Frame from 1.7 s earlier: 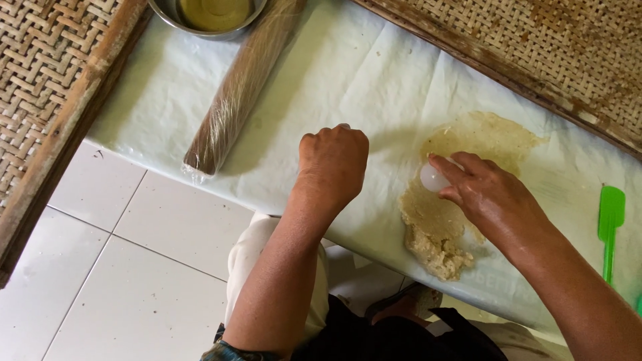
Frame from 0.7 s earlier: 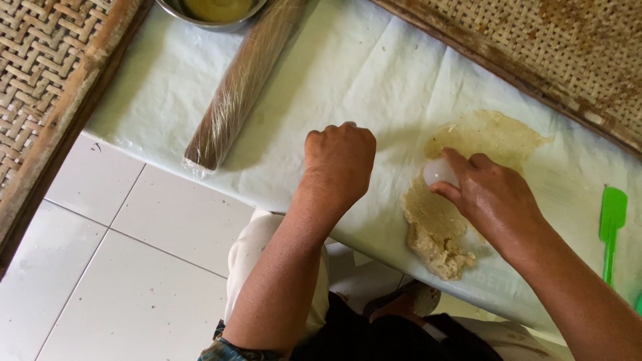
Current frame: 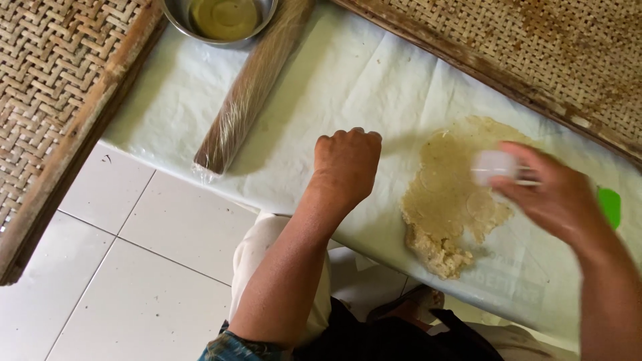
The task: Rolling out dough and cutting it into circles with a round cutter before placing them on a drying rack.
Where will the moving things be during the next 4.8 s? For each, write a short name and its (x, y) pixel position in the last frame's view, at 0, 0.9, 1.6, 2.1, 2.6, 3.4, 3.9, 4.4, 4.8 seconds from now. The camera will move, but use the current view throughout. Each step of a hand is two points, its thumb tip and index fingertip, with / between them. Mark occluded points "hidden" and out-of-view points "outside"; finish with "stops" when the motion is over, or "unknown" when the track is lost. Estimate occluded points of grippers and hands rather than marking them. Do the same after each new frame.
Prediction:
translucent white round cutter: (495, 167) (593, 196) stops
strip of scrap dough: (510, 132) (510, 132) (510, 132) (510, 132) (510, 132) (485, 134) (493, 131) (487, 132) (489, 126)
left hand: (355, 172)/(360, 163) (367, 156)/(384, 150) (418, 174)/(420, 173) (474, 222)/(473, 219) (370, 162)/(393, 141) (367, 158)/(386, 136) (365, 160)/(382, 140) (365, 161)/(382, 140) (366, 163)/(380, 145)
right hand: (491, 185)/(498, 150) (591, 188)/(616, 178) (571, 174)/(563, 175) (564, 171)/(550, 164) (575, 164)/(562, 155) (500, 137)/(499, 122) (515, 126)/(511, 120) (499, 140)/(500, 130) (505, 122)/(508, 118)

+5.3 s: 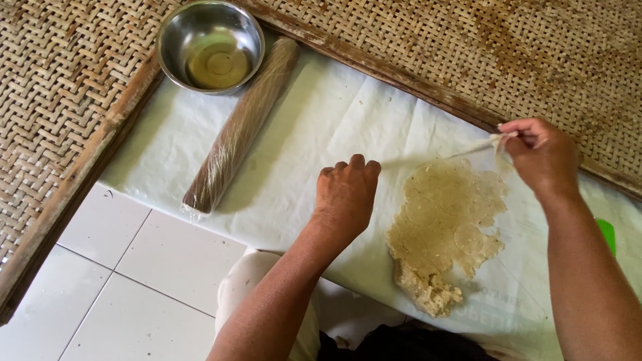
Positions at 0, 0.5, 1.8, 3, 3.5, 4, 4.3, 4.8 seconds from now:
strip of scrap dough: (488, 144) (587, 162) (515, 222) (522, 234) (446, 280) hidden hidden hidden
left hand: (355, 197)/(364, 179) (354, 198)/(364, 182) (355, 198)/(363, 182) (360, 193)/(363, 178) (346, 193)/(355, 181) (449, 170)/(483, 164) (439, 166)/(466, 156) (429, 167)/(437, 166)
right hand: (507, 141)/(505, 130) (618, 167)/(619, 159) (524, 224)/(532, 215) (527, 240)/(531, 234) (458, 291)/(461, 281) (487, 316)/(480, 286) (481, 319)/(477, 287) (479, 318)/(476, 281)

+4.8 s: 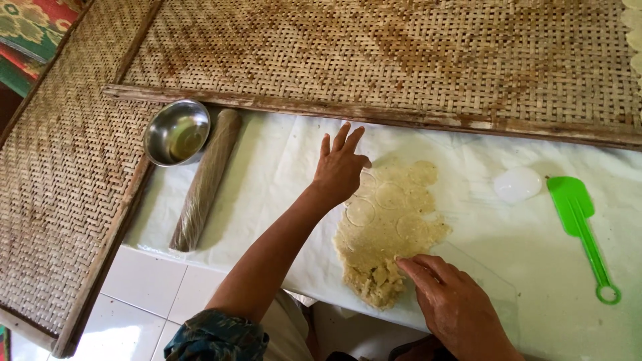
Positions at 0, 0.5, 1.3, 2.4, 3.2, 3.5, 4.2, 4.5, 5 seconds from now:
left hand: (356, 171)/(367, 167) (371, 169)/(362, 163) (343, 158)/(347, 156) (339, 198)/(336, 189) (340, 200)/(339, 197) (343, 197)/(344, 186) (333, 217)/(328, 212) (335, 205)/(339, 195) (330, 227)/(336, 227)
right hand: (419, 294)/(400, 259) (417, 287)/(397, 258) (416, 286)/(400, 260) (416, 288)/(398, 257) (416, 286)/(399, 255) (416, 284)/(399, 253) (411, 279)/(403, 251) stops

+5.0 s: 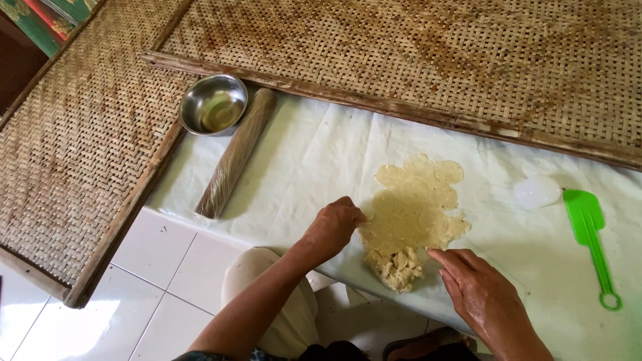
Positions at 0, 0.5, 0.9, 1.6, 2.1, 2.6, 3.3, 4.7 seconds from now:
left hand: (355, 220)/(360, 220) (361, 240)/(361, 234) (348, 259)/(362, 251) (389, 180)/(414, 164) (411, 183)/(426, 167) (418, 177)/(421, 173) (419, 188)/(412, 187) (402, 271)/(402, 268)
right hand: (437, 275)/(431, 247) (440, 279)/(429, 249) (430, 283)/(434, 265) (410, 289)/(407, 274) (413, 290)/(407, 267) (415, 288)/(409, 265) (416, 287)/(410, 264) (458, 273)/(455, 248)

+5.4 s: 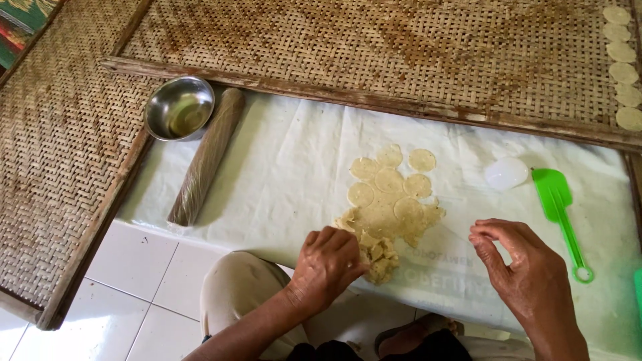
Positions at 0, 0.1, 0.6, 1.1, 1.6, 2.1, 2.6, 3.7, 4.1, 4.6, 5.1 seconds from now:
left hand: (362, 268)/(354, 259) (367, 264)/(360, 254) (426, 223)/(438, 201) (400, 254)/(398, 254) (367, 253)/(360, 248) (336, 199)/(340, 189) (328, 199)/(322, 199) (324, 194)/(323, 185) (334, 197)/(328, 196) stops
right hand: (473, 239)/(478, 226) (478, 234)/(482, 226) (482, 235)/(482, 215) (484, 234)/(485, 214) (454, 246)/(451, 237) (408, 244)/(400, 232) (410, 237)/(393, 217) (426, 247)/(424, 238) (423, 233)/(425, 222) (407, 224)/(412, 210) (420, 206)/(419, 201)

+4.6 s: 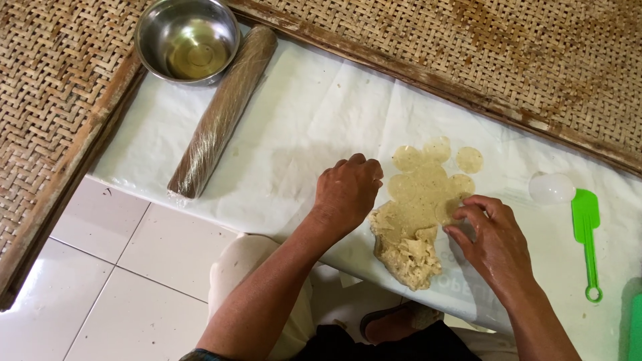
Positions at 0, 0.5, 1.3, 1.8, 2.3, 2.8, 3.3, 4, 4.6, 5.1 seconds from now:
thin dough circle: (448, 213) (453, 210) (498, 208) outside outside outside outside outside outside outside
left hand: (377, 182)/(374, 179) (380, 185)/(375, 182) (378, 181)/(379, 176) (373, 173)/(372, 168) (369, 170)/(370, 164) (369, 171)/(370, 166) (371, 171)/(371, 166) (371, 173)/(372, 166) (387, 183)/(378, 175) (382, 177)/(380, 169)
right hand: (449, 233)/(458, 218) (467, 217)/(465, 210) (515, 217)/(510, 209) outside outside outside outside outside outside (468, 219)/(474, 206)

